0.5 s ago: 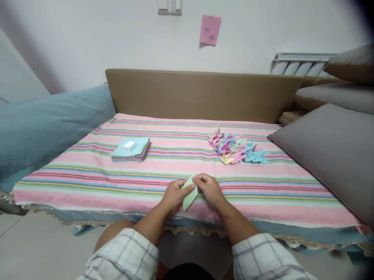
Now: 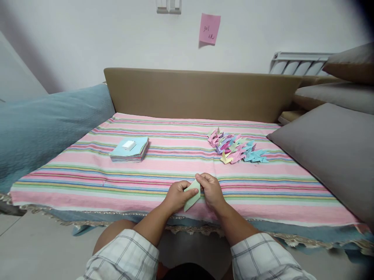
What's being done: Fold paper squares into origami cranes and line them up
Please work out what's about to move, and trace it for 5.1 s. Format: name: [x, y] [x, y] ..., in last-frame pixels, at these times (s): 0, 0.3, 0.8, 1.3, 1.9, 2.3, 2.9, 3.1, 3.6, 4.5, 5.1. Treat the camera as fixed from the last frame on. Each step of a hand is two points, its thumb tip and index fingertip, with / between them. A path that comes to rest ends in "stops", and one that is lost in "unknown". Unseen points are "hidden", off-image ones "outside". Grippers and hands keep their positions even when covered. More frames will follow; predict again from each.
light green origami paper: [193, 195] [192, 196] [185, 188] [182, 188] [184, 192] [182, 183] [190, 184] [194, 183] [190, 184] [190, 181] [189, 181]
left hand: [198, 190]/[195, 194] [198, 191]/[194, 194] [189, 178]/[187, 181] [182, 172]/[181, 176] [186, 174]/[185, 179] [179, 170]/[177, 173] [181, 182]/[185, 177] [190, 194]/[194, 186] [189, 192]/[189, 188] [187, 186]/[185, 189] [185, 186]/[190, 186]
right hand: [197, 174]/[201, 185] [197, 173]/[199, 183] [188, 183]/[193, 189] [183, 190]/[190, 198] [187, 182]/[189, 191] [188, 183]/[189, 187] [198, 177]/[200, 181] [200, 174]/[199, 174] [194, 191]/[192, 187] [193, 185]/[194, 188] [195, 185]/[194, 184]

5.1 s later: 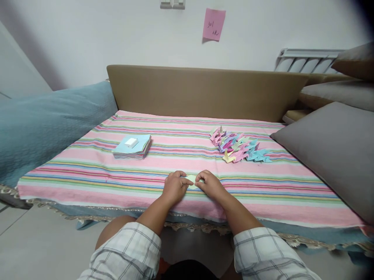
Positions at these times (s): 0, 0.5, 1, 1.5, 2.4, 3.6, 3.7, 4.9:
left hand: [187, 184]/[192, 184] [187, 186]/[193, 185] [187, 187]/[193, 187] [190, 186]/[189, 188] [191, 185]/[189, 181] [183, 187]/[179, 191] [180, 187]/[175, 189] [187, 177]/[182, 163]

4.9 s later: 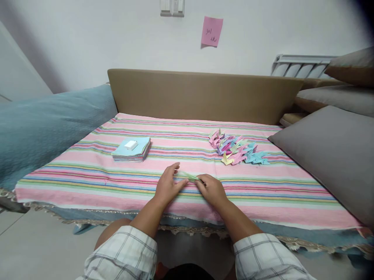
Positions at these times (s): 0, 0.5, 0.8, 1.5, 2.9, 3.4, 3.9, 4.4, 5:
light green origami paper: [188, 177] [189, 182] [192, 181] [194, 184] [190, 183] [191, 183] [191, 183] [191, 183] [195, 186]
left hand: [186, 180]/[181, 166] [192, 181]/[187, 181] [186, 182]/[185, 174] [192, 195]/[189, 191] [190, 188]/[186, 191] [188, 189]/[185, 192] [187, 189]/[189, 188] [190, 193]/[192, 193] [188, 188]/[190, 189]
right hand: [196, 181]/[195, 181] [194, 179]/[194, 177] [194, 181]/[200, 173] [202, 188]/[197, 186] [194, 186]/[195, 189] [194, 187]/[196, 189] [195, 186]/[196, 184] [198, 186]/[194, 185] [200, 188]/[196, 189]

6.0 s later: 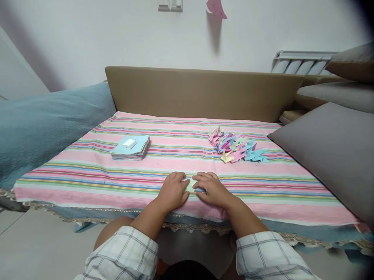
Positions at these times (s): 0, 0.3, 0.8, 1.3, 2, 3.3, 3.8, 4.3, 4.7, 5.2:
light green origami paper: [191, 186] [188, 186] [188, 186] [187, 185] [188, 186] [186, 184] [184, 185] [184, 185] [182, 186] [187, 185]
left hand: [188, 193]/[191, 182] [186, 194]/[189, 184] [185, 183]/[185, 184] [185, 184]/[186, 181] [182, 186]/[183, 190] [175, 189]/[177, 192] [169, 189]/[174, 189] [170, 190]/[172, 193] [168, 192]/[171, 194] [179, 193]/[189, 190]
right hand: [197, 193]/[193, 190] [194, 193]/[192, 189] [191, 181]/[190, 181] [189, 182]/[189, 181] [192, 186]/[192, 188] [192, 188]/[190, 188] [192, 188]/[190, 188] [192, 188]/[191, 189] [191, 190]/[183, 190] [192, 188]/[187, 192]

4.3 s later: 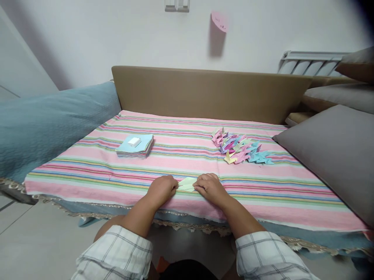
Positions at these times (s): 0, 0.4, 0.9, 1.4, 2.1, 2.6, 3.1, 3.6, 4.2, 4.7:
left hand: [173, 188]/[175, 192] [171, 190]/[174, 193] [183, 191]/[192, 189] [189, 194]/[187, 191] [189, 189]/[189, 190] [187, 189]/[188, 191] [188, 188]/[186, 191] [187, 188]/[186, 191] [189, 189]/[189, 192] [187, 185]/[188, 189]
right hand: [195, 187]/[194, 188] [194, 189]/[186, 189] [195, 188]/[190, 191] [195, 191]/[192, 190] [194, 191]/[193, 192] [193, 190]/[193, 190] [193, 186]/[193, 188] stops

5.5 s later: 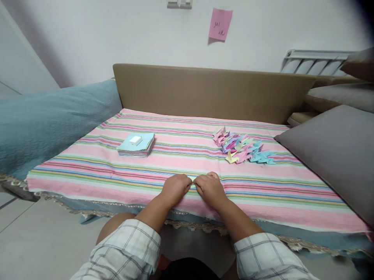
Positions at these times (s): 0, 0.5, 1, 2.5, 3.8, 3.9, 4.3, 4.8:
left hand: [188, 185]/[188, 188] [190, 186]/[189, 189] [190, 188]/[188, 189] [191, 194]/[197, 189] [185, 183]/[191, 181] [186, 185]/[190, 182] [190, 187]/[188, 187] [190, 187]/[188, 188]
right hand: [197, 183]/[195, 186] [196, 185]/[193, 187] [201, 184]/[196, 187] [204, 186]/[195, 184] [197, 183]/[193, 182] stops

